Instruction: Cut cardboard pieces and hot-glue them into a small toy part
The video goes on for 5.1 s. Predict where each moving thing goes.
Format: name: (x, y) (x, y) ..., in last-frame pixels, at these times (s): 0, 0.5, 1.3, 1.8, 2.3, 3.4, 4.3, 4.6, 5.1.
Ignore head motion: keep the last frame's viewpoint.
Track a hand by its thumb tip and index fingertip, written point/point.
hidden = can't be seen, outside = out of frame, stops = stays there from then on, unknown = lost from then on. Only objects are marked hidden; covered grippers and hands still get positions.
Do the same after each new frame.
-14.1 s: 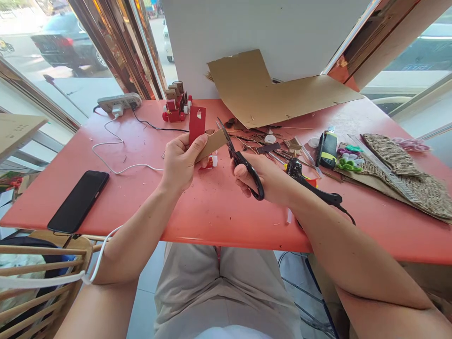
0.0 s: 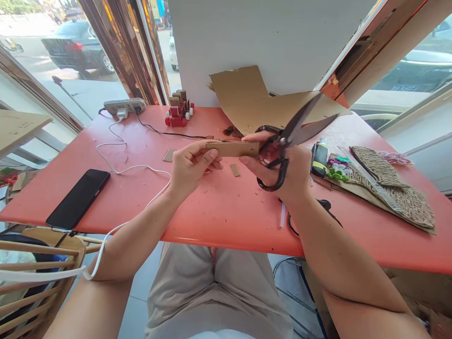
black-handled scissors: (282, 144) (298, 132) (253, 152) (249, 156) (252, 149) (262, 142) (279, 125) (281, 129) (265, 143)
plain red cardboard strip with a hole: (232, 149) (233, 150) (207, 143) (223, 129) (231, 123) (225, 126) (249, 142) (249, 135) (230, 127)
left hand: (224, 148)/(220, 145) (224, 151)/(216, 152) (222, 138)/(210, 157) (242, 126)/(226, 147) (237, 123)/(234, 138) (237, 128)/(227, 142) (237, 155)/(230, 157) (255, 143)/(241, 142) (231, 127)/(219, 136)
right hand: (231, 156)/(240, 146) (246, 153)/(254, 147) (242, 155)/(231, 168) (244, 143)/(223, 170) (227, 136)/(239, 166) (228, 123)/(249, 157) (245, 145)/(254, 146) (243, 137)/(255, 145) (249, 140)/(248, 157)

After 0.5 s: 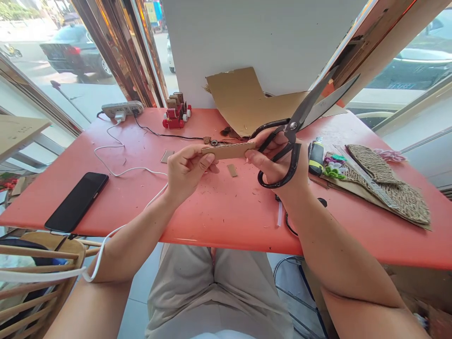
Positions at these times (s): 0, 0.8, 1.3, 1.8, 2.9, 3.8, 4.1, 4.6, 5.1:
black-handled scissors: (291, 132) (248, 152) (244, 157) (248, 150) (257, 142) (273, 125) (275, 129) (259, 144) (251, 150)
plain red cardboard strip with a hole: (229, 151) (203, 144) (219, 131) (226, 125) (221, 128) (244, 143) (244, 136) (226, 128) (221, 129)
left hand: (219, 152)/(213, 153) (217, 140)/(207, 159) (237, 127)/(222, 148) (233, 124)/(229, 139) (233, 129)/(223, 143) (234, 156)/(226, 158) (251, 144)/(236, 143) (226, 129)/(215, 137) (221, 130)/(212, 135)
right hand: (242, 153)/(249, 148) (236, 156)/(228, 169) (237, 144)/(220, 171) (222, 137)/(236, 166) (223, 124)/(245, 157) (240, 145)/(250, 147) (238, 137)/(251, 145) (242, 141)/(244, 158) (241, 150)/(241, 167)

